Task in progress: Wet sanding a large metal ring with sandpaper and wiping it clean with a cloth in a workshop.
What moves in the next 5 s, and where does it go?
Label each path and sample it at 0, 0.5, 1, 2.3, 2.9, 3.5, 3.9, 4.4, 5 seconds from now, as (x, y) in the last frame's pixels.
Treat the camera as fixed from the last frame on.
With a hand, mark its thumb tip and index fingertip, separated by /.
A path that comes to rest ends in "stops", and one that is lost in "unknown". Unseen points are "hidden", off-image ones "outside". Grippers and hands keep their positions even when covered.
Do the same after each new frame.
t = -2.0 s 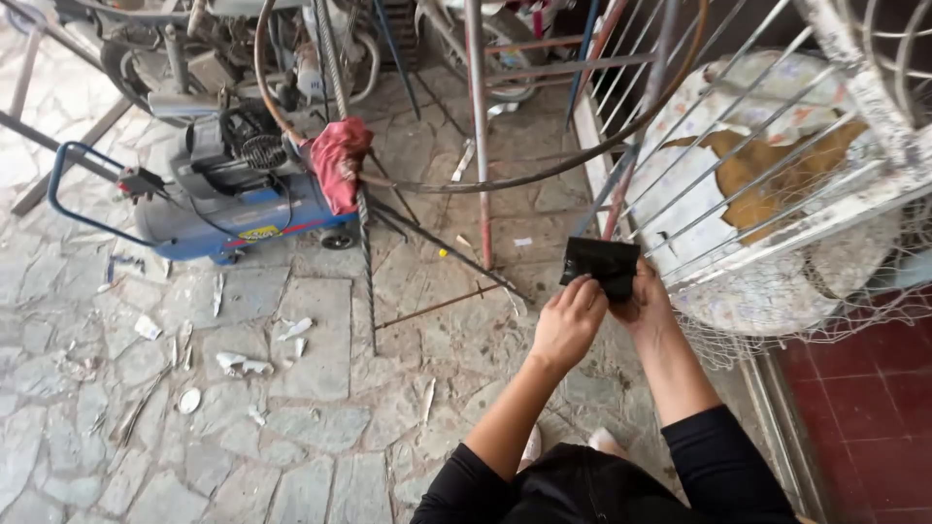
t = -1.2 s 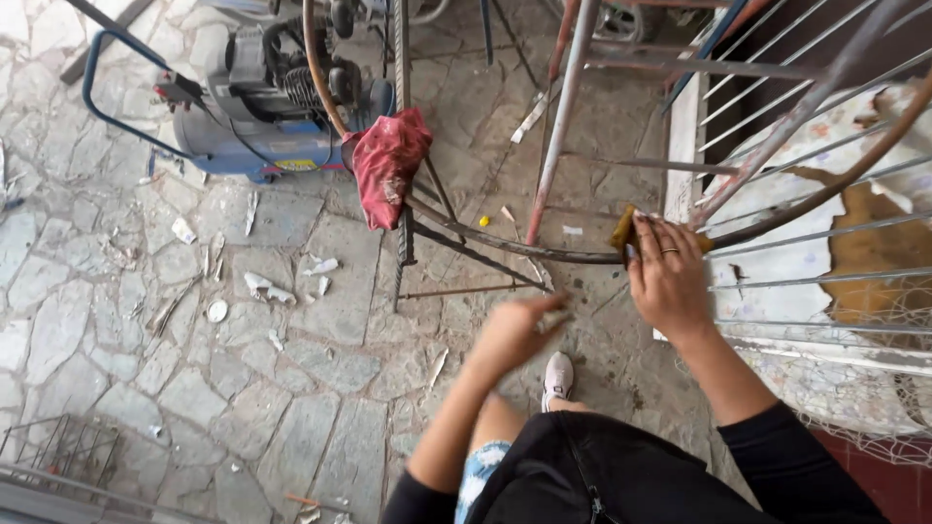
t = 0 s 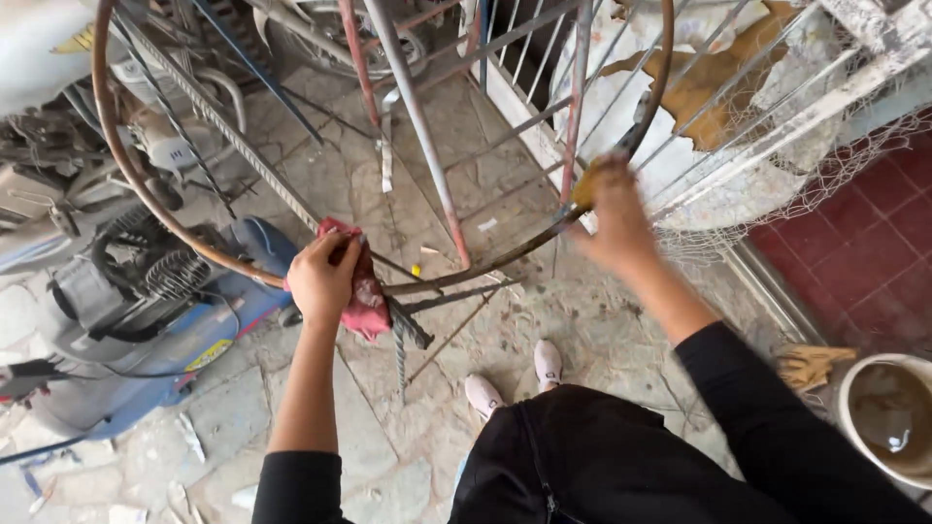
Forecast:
folded sandpaper sheet: (590, 183) (543, 235) (590, 184) (635, 140) (614, 179) (640, 146) (632, 160) (623, 180) (602, 223)
large rusty metal ring: (484, 268) (473, 273) (478, 265) (511, 262) (488, 274) (508, 265) (520, 268) (517, 264) (509, 271)
left hand: (356, 241)/(348, 238) (338, 233)/(330, 234) (340, 224)/(329, 225) (344, 225)/(306, 218) (328, 236)/(302, 220) (348, 243)/(343, 242) (354, 247)/(348, 249) stops
right hand: (559, 226)/(581, 191) (503, 292)/(528, 226) (559, 210)/(590, 151) (610, 153)/(654, 111) (669, 144)/(623, 149) (723, 124)/(679, 181) (694, 105)/(627, 114) (676, 137)/(616, 148) (630, 188)/(625, 199)

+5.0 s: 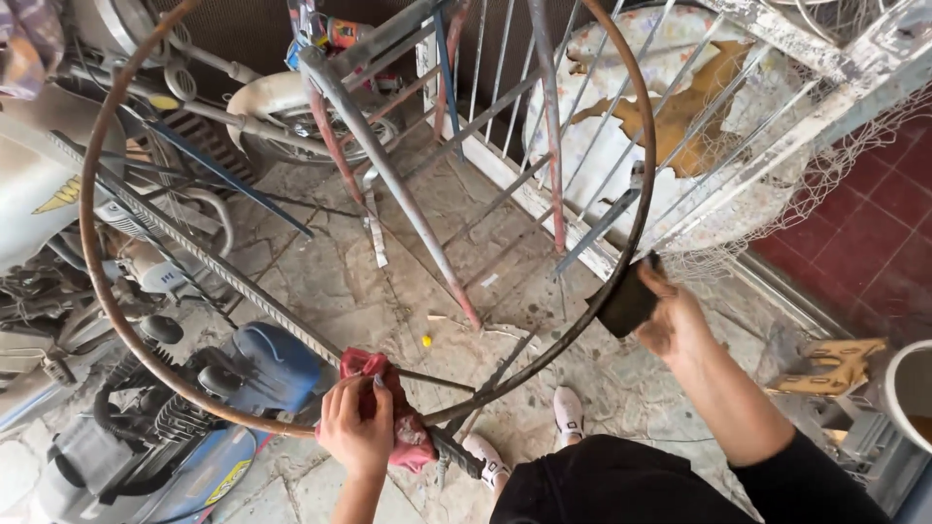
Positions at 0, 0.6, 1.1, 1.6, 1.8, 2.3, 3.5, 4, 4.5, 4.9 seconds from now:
folded sandpaper sheet: (625, 300) (642, 280) (645, 251) (656, 235) (638, 228) (649, 253) (631, 235) (611, 241) (610, 237) (605, 249)
large rusty metal ring: (539, 364) (545, 372) (547, 358) (551, 354) (551, 349) (551, 357) (552, 352) (552, 357) (541, 356) (530, 370)
left hand: (371, 379)/(370, 380) (369, 388)/(366, 386) (367, 377)/(370, 377) (368, 381)/(369, 379) (376, 381)/(371, 380) (383, 384)/(374, 384) (376, 385)/(375, 380) (376, 380)/(377, 379) (372, 384)/(371, 379) (389, 396)/(383, 379)
right hand: (648, 265)/(639, 267) (658, 227)/(638, 243) (661, 212)/(656, 211) (696, 215)/(690, 214) (649, 202)/(658, 221) (676, 219)/(642, 220) (615, 249)/(651, 228) (605, 225)/(627, 196) (593, 287)/(601, 241) (584, 305)/(615, 245)

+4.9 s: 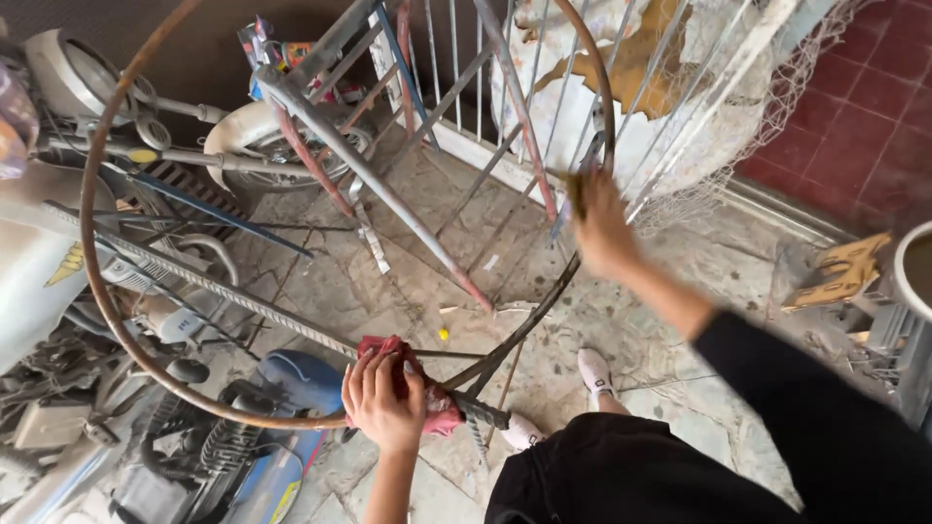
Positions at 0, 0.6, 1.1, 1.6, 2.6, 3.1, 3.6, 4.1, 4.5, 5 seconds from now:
folded sandpaper sheet: (578, 192) (558, 248) (574, 240) (562, 317) (516, 342) (524, 334) (584, 262) (602, 196) (660, 121) (577, 234)
large rusty metal ring: (532, 320) (515, 347) (524, 328) (510, 352) (495, 359) (501, 357) (529, 333) (543, 313) (555, 309) (551, 315)
right hand: (571, 250)/(587, 186) (565, 215)/(607, 191) (603, 229)/(583, 238) (594, 286)/(569, 297) (574, 272)/(533, 281) (546, 302)/(506, 306) (639, 218)/(593, 218) (616, 180)/(595, 187) (626, 125)/(638, 86) (609, 224)/(597, 217)

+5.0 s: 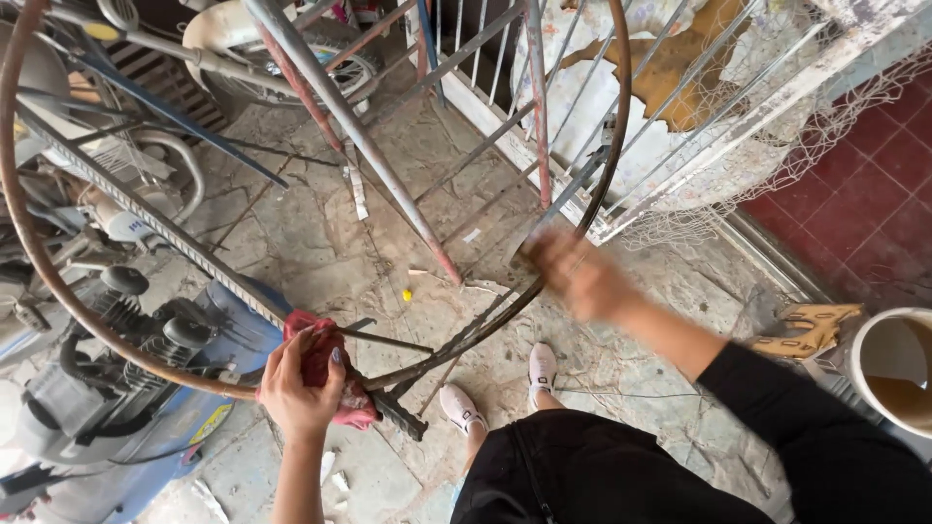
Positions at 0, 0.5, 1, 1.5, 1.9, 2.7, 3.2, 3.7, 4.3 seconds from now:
folded sandpaper sheet: (539, 252) (540, 251) (538, 269) (455, 354) (445, 359) (440, 333) (353, 404) (351, 394) (497, 314)
red cloth rag: (332, 367) (312, 347) (251, 402) (213, 336) (214, 339) (210, 343) (210, 342) (207, 340) (224, 332)
large rusty metal ring: (488, 329) (474, 332) (458, 357) (412, 367) (402, 377) (379, 383) (447, 369) (436, 369) (404, 376)
left hand: (330, 353)/(308, 329) (347, 355)/(299, 341) (205, 398)/(185, 394) (220, 346)/(195, 332) (214, 348)/(188, 336) (218, 351)/(186, 339) (218, 352)/(190, 339) (220, 352)/(187, 345) (237, 342)/(208, 328)
right hand: (574, 252)/(565, 240) (493, 352)/(489, 321) (530, 387)/(508, 302) (485, 449)/(417, 378) (488, 429)/(420, 380) (484, 382)/(427, 375) (373, 475)/(355, 378) (353, 469)/(379, 379) (486, 353)/(515, 295)

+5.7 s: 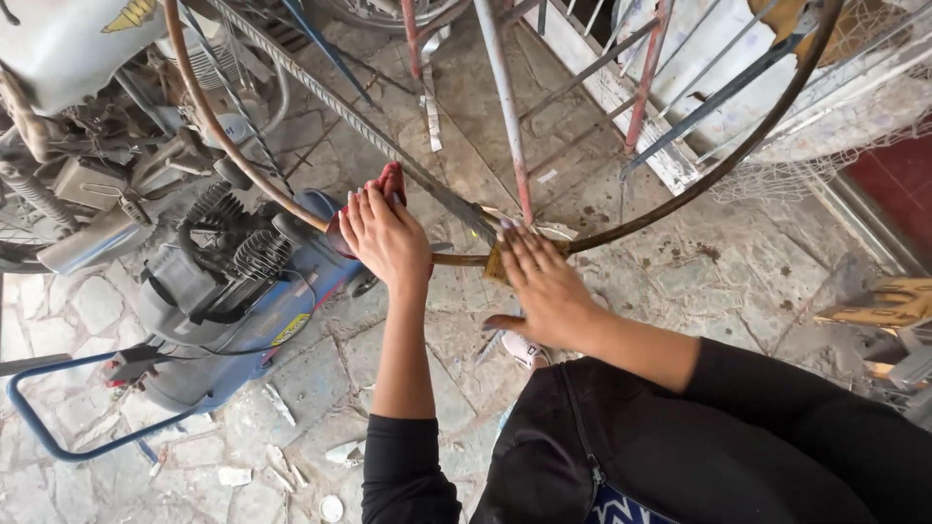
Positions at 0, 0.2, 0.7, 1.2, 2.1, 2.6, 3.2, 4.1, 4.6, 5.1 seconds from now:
folded sandpaper sheet: (513, 258) (502, 258) (499, 253) (556, 250) (592, 244) (560, 253) (643, 234) (686, 204) (648, 227) (598, 244)
large rusty metal ring: (585, 243) (585, 238) (575, 242) (600, 241) (631, 232) (614, 236) (555, 260) (567, 250) (564, 253) (541, 256)
right hand: (478, 334)/(496, 257) (514, 317)/(535, 236) (478, 273)/(477, 232) (502, 266)/(518, 232) (507, 272)/(529, 223) (510, 283)/(537, 220) (538, 290)/(572, 231) (735, 190)/(668, 193) (701, 204)/(629, 226) (675, 200)/(582, 212)

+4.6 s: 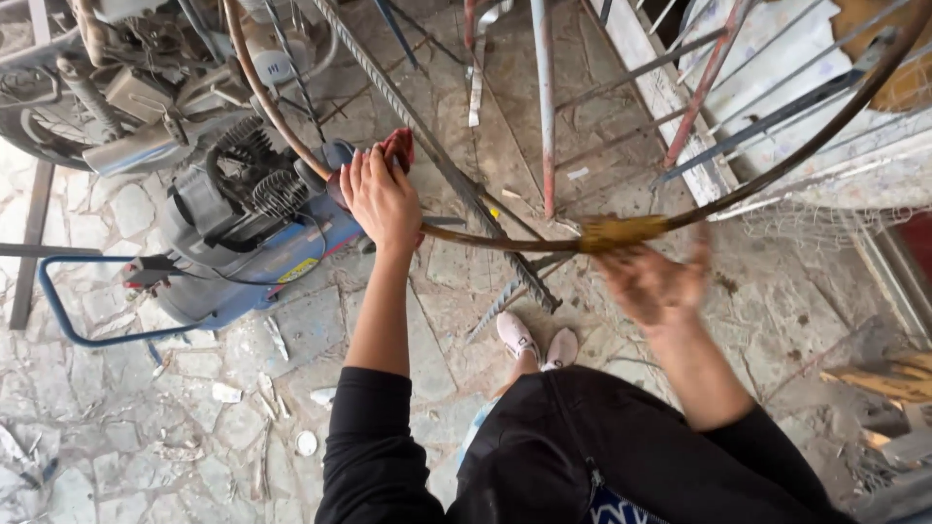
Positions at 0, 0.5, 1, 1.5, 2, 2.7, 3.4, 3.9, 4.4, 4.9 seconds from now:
folded sandpaper sheet: (622, 233) (576, 241) (601, 247) (624, 229) (577, 232) (687, 210) (866, 118) (835, 139) (897, 80) (924, 54)
large rusty metal ring: (553, 246) (530, 243) (551, 254) (555, 244) (529, 243) (561, 244) (599, 248) (610, 246) (628, 244) (621, 238)
right hand: (681, 220)/(602, 227) (662, 212)/(567, 206) (631, 222)/(559, 214) (712, 218)/(633, 199) (656, 222)/(576, 222) (802, 182)/(720, 151) outside/(845, 66) (917, 65)/(867, 105) (928, 35)/(870, 65) outside/(912, 33)

